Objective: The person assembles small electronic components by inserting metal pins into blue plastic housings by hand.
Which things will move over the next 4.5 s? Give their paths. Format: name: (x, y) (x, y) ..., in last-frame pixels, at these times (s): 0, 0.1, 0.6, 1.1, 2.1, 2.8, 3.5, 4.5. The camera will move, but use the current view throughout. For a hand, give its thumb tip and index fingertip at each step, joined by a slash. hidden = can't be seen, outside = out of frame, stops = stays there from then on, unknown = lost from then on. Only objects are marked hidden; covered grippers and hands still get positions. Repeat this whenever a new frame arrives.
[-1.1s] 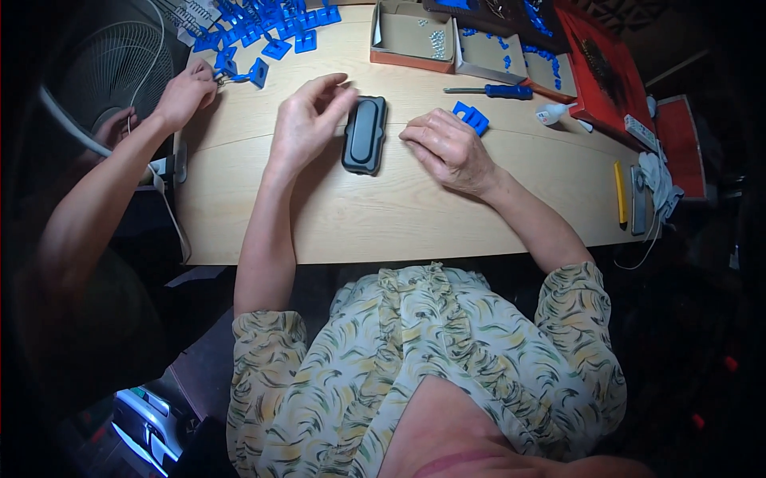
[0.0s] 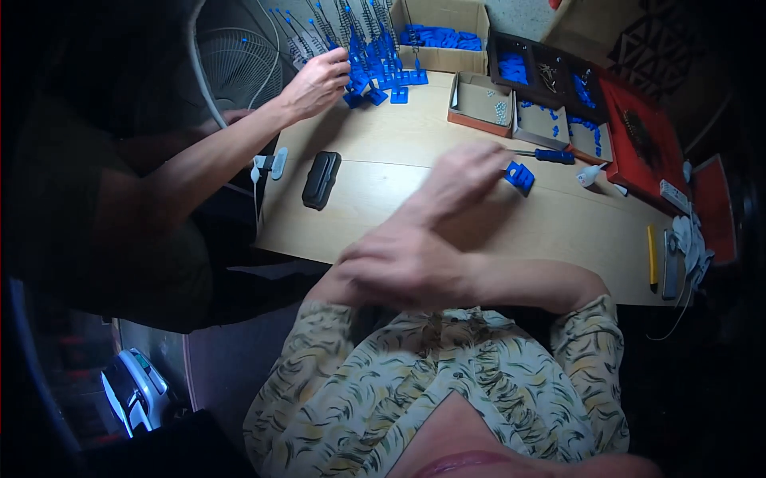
left hand: (488, 175)/(494, 154) (539, 192)/(551, 182) (545, 212)/(559, 204) (545, 212)/(559, 204) (471, 116)/(473, 100) (443, 84)/(438, 85) (441, 101)/(441, 92) (504, 178)/(506, 165)
right hand: (379, 271)/(375, 253) (311, 318)/(324, 290) (301, 308)/(325, 287) (303, 318)/(319, 294) (396, 294)/(403, 272) (446, 236)/(450, 232) (447, 238)/(451, 235) (530, 182)/(535, 169)

